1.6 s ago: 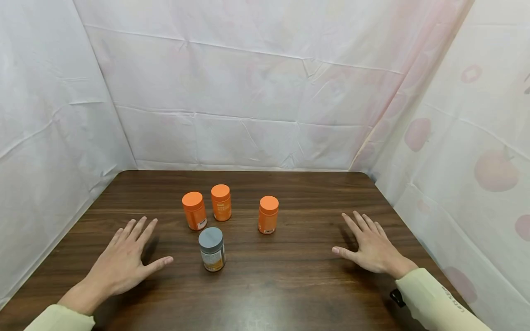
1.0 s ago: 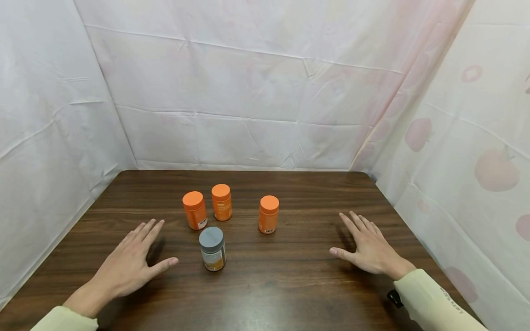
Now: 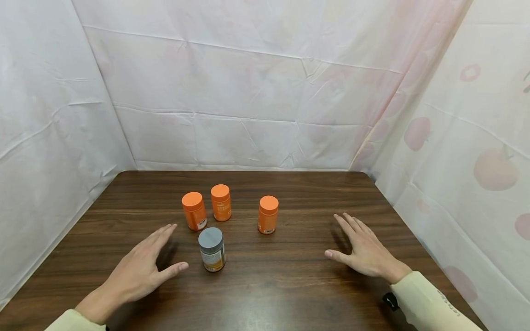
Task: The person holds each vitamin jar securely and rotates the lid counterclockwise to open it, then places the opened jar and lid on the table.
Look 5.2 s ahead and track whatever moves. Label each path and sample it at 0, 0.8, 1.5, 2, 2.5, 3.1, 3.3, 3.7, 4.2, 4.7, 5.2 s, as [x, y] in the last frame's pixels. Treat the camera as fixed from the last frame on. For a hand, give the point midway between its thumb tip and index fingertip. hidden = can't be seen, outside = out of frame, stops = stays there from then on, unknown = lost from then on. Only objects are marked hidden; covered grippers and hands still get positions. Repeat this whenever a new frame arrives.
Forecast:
gray lid with orange interior: [210, 239] [210, 239] [210, 239] [210, 239] [210, 239] [210, 239] [211, 239] [210, 239] [213, 239] [219, 239] [226, 241]
left hand: [178, 245] [190, 250] [198, 253] [202, 254] [207, 252] [214, 252] [215, 253] [217, 254] [218, 253] [221, 252] [228, 255]
right hand: [331, 234] [327, 238] [324, 240] [320, 240] [316, 242] unknown

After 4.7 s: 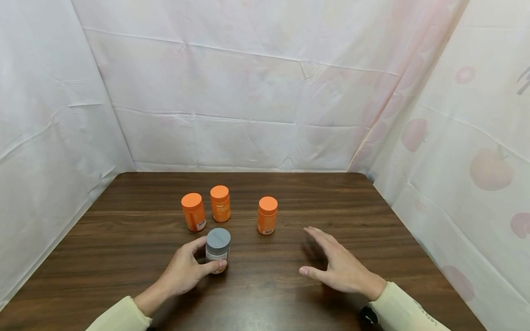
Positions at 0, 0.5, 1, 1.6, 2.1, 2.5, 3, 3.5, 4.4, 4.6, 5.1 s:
gray vitamin jar: [217, 257] [221, 259] [224, 259] [231, 259] [236, 258] [241, 258] [245, 260] [249, 262] stops
gray lid with orange interior: [219, 240] [225, 241] [231, 243] [240, 245] [246, 246] [253, 247] [258, 251] [263, 254] stops
left hand: [221, 253] [227, 255] [230, 256] [237, 259] [243, 260] [248, 261] [253, 265] [257, 269] stops
right hand: [302, 250] [296, 252] [289, 252] [286, 252] [281, 252] [278, 253] [274, 254] [269, 256] [261, 259] stops

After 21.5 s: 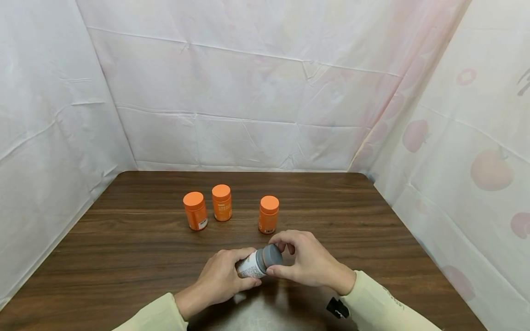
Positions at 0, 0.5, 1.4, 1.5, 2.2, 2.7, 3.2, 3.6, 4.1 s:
gray vitamin jar: [253, 265] [254, 265] [256, 264] [256, 264] [256, 263] [255, 262] [251, 259] [246, 257] [241, 255]
gray lid with orange interior: [273, 256] [276, 255] [285, 254] [285, 254] [291, 250] [295, 247] [301, 239] [306, 231] [310, 225]
left hand: [260, 276] [261, 274] [260, 275] [260, 274] [260, 272] [260, 271] [257, 267] [252, 267] [246, 262]
right hand: [266, 262] [271, 263] [282, 259] [282, 259] [288, 255] [295, 253] [300, 246] [306, 237] [310, 229]

